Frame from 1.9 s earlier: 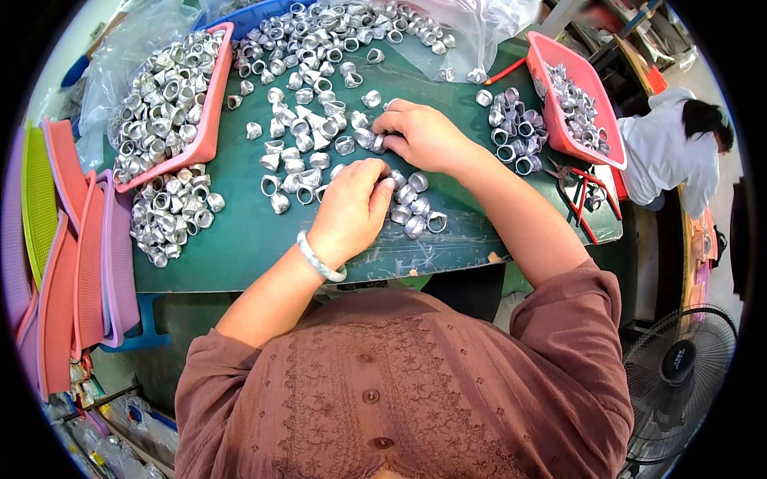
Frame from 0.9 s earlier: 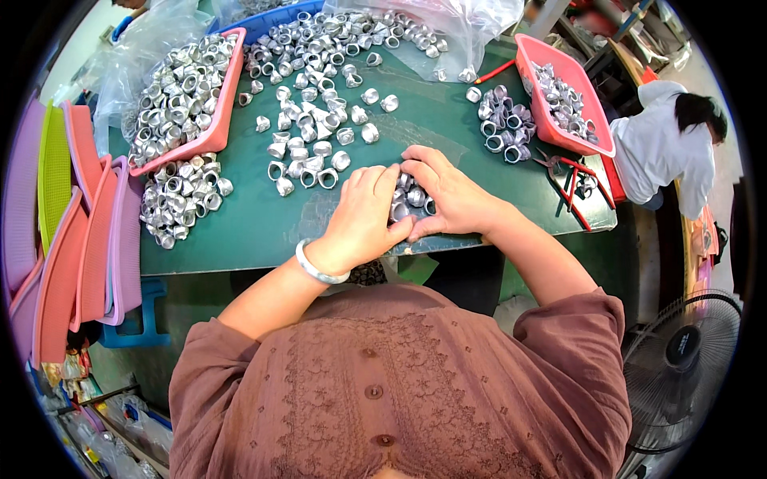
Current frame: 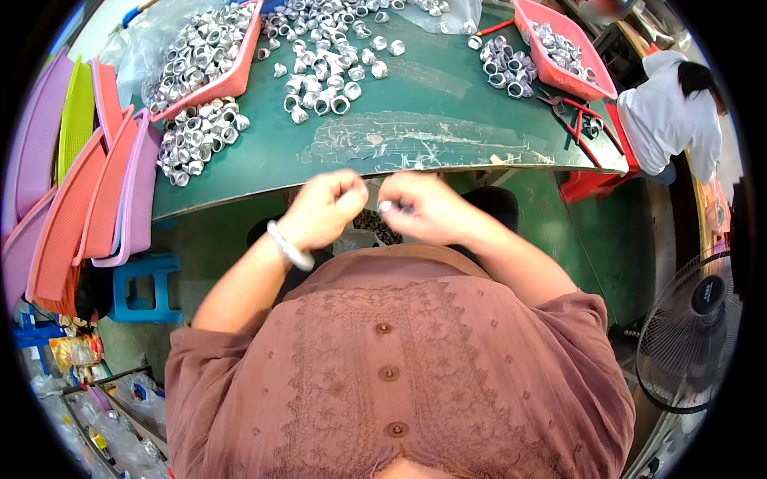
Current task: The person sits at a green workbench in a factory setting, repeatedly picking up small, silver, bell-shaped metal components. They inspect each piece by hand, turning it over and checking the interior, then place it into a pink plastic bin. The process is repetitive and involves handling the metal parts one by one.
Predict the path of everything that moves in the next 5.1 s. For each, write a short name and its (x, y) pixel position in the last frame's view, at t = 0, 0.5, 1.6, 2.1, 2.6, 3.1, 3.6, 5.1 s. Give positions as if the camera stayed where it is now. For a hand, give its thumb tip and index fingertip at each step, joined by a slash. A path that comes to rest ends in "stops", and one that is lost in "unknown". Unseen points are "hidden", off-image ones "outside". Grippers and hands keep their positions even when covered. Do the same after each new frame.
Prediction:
pile of silver metal rings: (321, 60) (321, 60) (321, 60) (321, 60) (321, 60) (321, 60) (321, 60) (347, 66)
left hand: (365, 188)/(363, 196) (344, 212)/(340, 206) (354, 225)/(352, 216) (366, 224)/(360, 216) (362, 223)/(358, 212) (357, 230)/(354, 215) (297, 78)/(294, 67) (345, 27)/(347, 21)
right hand: (385, 211)/(386, 203) (350, 208)/(366, 209) (555, 65)/(551, 48) (580, 56)/(576, 48) (603, 145)/(603, 131) (596, 151)/(605, 126) (486, 74)/(479, 48) (359, 38)/(362, 28)

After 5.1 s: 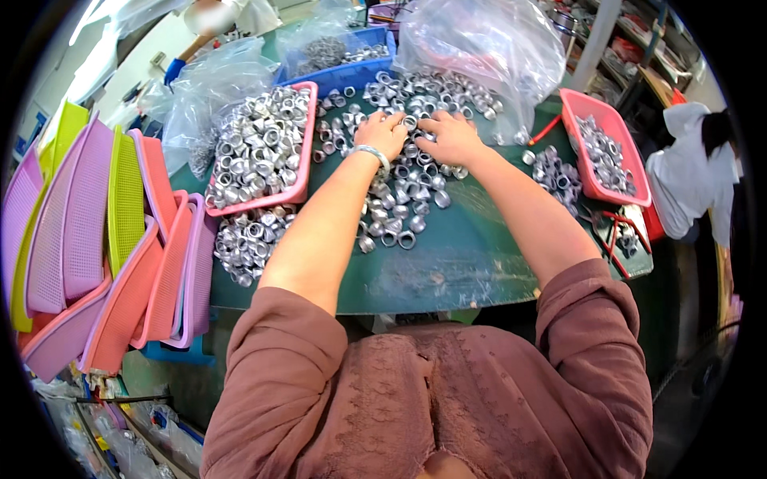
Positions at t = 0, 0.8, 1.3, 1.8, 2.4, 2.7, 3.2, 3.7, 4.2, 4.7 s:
pile of silver metal rings: (405, 168) (417, 172) (412, 178) (413, 180) stops
left hand: (403, 126)/(403, 116) (426, 225)/(416, 180) (418, 258)/(425, 219) (401, 266)/(403, 233) (399, 272)/(404, 244) (397, 278)/(401, 244) (399, 282)/(400, 245) (370, 271)/(357, 235) (371, 258)/(364, 237) (367, 255)/(364, 251)
right hand: (418, 143)/(420, 127) (450, 225)/(444, 187) (439, 242)/(432, 206) (423, 246)/(411, 222) (435, 260)/(428, 244) (439, 259)/(428, 229) (423, 259)/(408, 230) (450, 244)/(442, 229) (399, 269)/(398, 249) (395, 268)/(395, 251)

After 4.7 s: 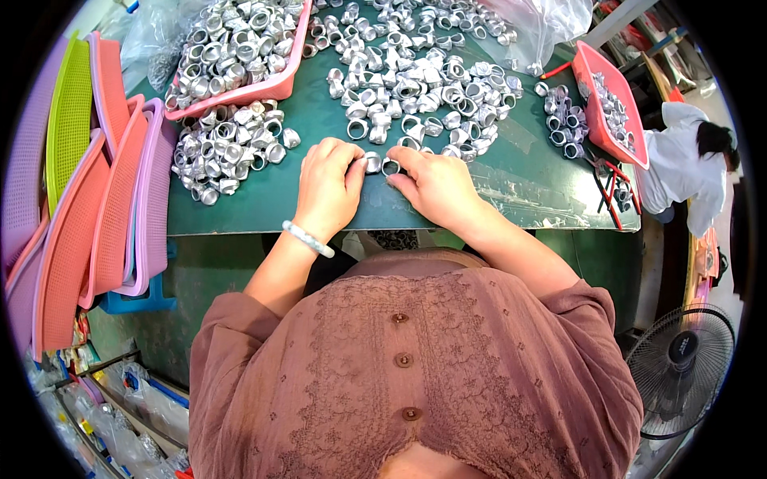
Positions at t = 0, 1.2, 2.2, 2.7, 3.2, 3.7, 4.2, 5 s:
silver metal ring: (391, 166) (394, 199) (394, 199) (394, 199) hidden hidden hidden hidden
silver metal ring: (370, 163) (385, 157) (373, 155) (374, 154) hidden hidden hidden hidden
silver metal ring: hidden (435, 172) (419, 170) (415, 169) (398, 176) hidden hidden hidden
silver metal ring: (412, 127) (412, 127) (412, 127) (412, 127) (412, 127) (412, 127) (412, 127) (387, 135)
left hand: (360, 162)/(357, 158) (384, 168)/(376, 161) (366, 146)/(376, 142) (367, 142)/(378, 139) (416, 203)/(406, 156) (401, 191)/(403, 170) (407, 195)/(400, 155) (392, 193)/(401, 178)
right hand: (393, 180)/(394, 160) (429, 185)/(433, 164) (421, 182)/(420, 158) (409, 184)/(416, 135) (412, 186)/(406, 136) (417, 152)/(416, 129) (423, 148)/(417, 129) (400, 144)/(393, 135)

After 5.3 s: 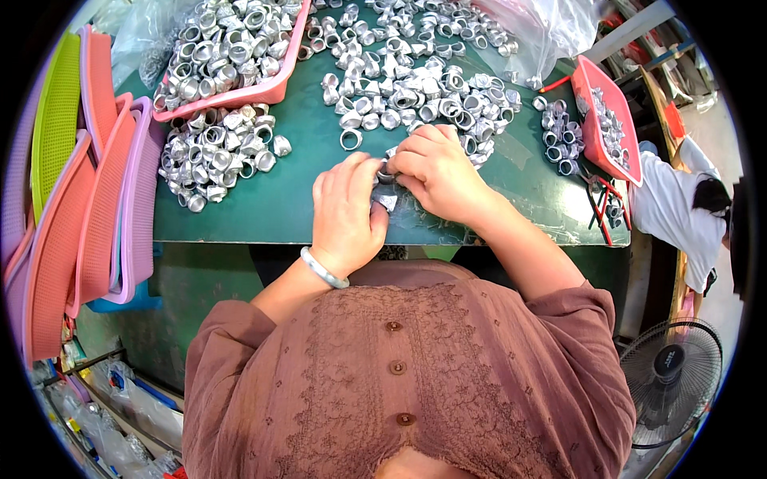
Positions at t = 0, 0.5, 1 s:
left hand: (373, 202)/(384, 174) (380, 208)/(385, 168) (397, 209)/(391, 171)
right hand: (403, 175)/(394, 171) (409, 146)/(398, 142) (384, 136)/(364, 127)

